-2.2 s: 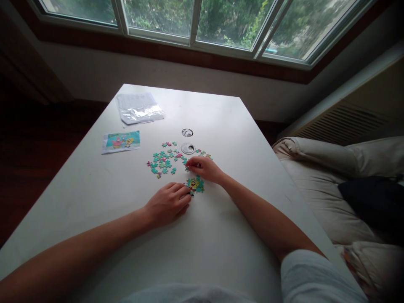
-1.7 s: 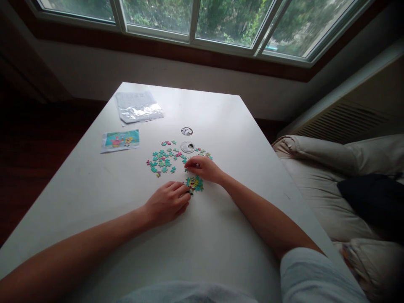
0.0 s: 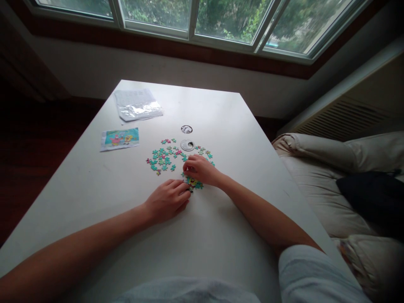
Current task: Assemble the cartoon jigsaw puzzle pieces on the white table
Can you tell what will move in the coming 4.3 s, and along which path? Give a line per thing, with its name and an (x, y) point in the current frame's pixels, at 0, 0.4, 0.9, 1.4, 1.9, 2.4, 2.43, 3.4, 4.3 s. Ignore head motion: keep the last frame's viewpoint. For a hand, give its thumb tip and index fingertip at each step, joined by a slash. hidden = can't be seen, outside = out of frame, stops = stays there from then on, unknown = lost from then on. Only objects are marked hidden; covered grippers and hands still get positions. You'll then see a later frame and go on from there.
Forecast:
left hand: (187, 200)/(188, 198) (187, 200)/(188, 198) (187, 200)/(188, 198) (187, 200)/(188, 198) (186, 200)/(188, 198) (187, 200)/(188, 198) (187, 200)/(188, 198) (191, 210)/(192, 207) (188, 207)/(190, 204)
right hand: (184, 172)/(185, 173) (186, 173)/(186, 173) (187, 171)/(187, 173) (187, 173)/(189, 173) (186, 172)/(188, 172) (189, 166)/(191, 167) (189, 165)/(191, 167) (208, 147)/(207, 146) (199, 150)/(199, 149)

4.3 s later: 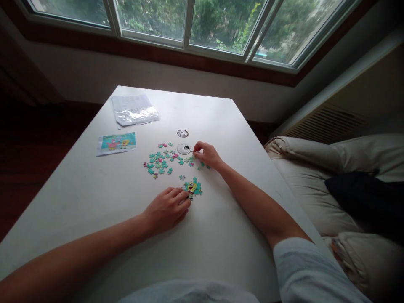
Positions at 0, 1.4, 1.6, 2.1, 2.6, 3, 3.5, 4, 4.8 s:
right hand: (195, 153)/(195, 152) (185, 174)/(183, 171) (184, 179)/(181, 178) (182, 182)/(181, 183) (183, 180)/(182, 182) (182, 182)/(181, 181) (185, 170)/(180, 169) (183, 175)/(183, 172) (186, 174)/(184, 174)

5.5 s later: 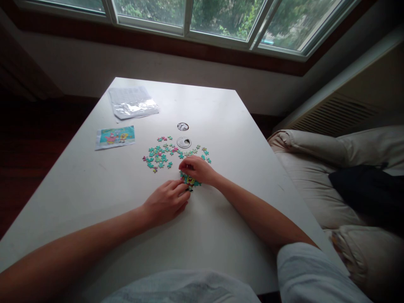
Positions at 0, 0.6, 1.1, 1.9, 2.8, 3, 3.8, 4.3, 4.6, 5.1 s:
turquoise jigsaw piece: (206, 152) (206, 152) (206, 154) (205, 157) (210, 157) (207, 155) (186, 170) stops
right hand: (183, 170)/(181, 171) (182, 170)/(182, 171) (206, 156)/(207, 157) (208, 162)/(204, 160) (212, 159)/(212, 158) (209, 159)/(206, 156) (188, 169)/(185, 169) (187, 170)/(185, 170) stops

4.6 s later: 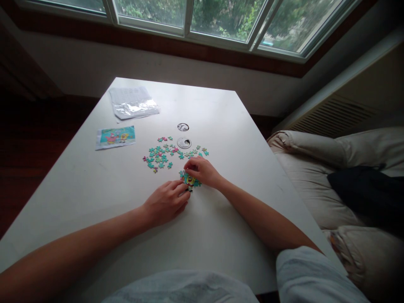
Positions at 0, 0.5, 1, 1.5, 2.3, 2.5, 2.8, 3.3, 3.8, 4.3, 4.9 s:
light green jigsaw piece: hidden hidden hidden hidden hidden hidden hidden (173, 149) (172, 147) (173, 149) (175, 160)
left hand: (186, 201)/(187, 199) (185, 200)/(187, 198) (184, 200)/(186, 198) (185, 199)/(186, 197) (184, 200)/(186, 198) (184, 200)/(186, 198) (184, 198)/(186, 195) (182, 196)/(188, 188) stops
right hand: (187, 170)/(186, 171) (185, 171)/(187, 170) (184, 172)/(185, 169) (184, 170)/(186, 170) (182, 170)/(186, 167) (184, 168)/(186, 167) (185, 167)/(186, 168) (182, 152)/(180, 152) (172, 144)/(171, 144) (175, 149)/(171, 147) (176, 161)/(175, 161)

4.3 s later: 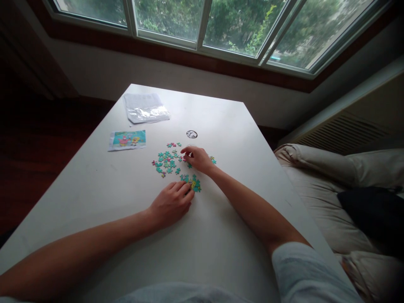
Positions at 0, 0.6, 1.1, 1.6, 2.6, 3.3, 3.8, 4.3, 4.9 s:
light green jigsaw piece: (183, 156) (185, 167) (184, 173) (184, 173) (174, 155) (177, 155) (179, 154) (178, 152) (189, 168)
right hand: (185, 156)/(181, 153) (186, 168)/(185, 168) (185, 173)/(184, 174) (184, 172)/(184, 173) (178, 157)/(174, 155) (178, 157)/(177, 155) (180, 157)/(179, 154) (181, 156)/(175, 151) (189, 168)/(189, 166)

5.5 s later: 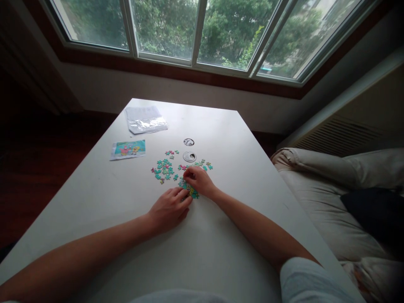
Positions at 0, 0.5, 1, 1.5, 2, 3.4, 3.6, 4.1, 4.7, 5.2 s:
right hand: (187, 178)/(185, 179) (187, 177)/(186, 179) (185, 177)/(186, 178) (185, 178)/(187, 178) (185, 178)/(187, 179) (210, 162)/(207, 162) (210, 165)/(207, 165) (213, 161)/(209, 161) (211, 166)/(207, 163) (210, 165)/(206, 162)

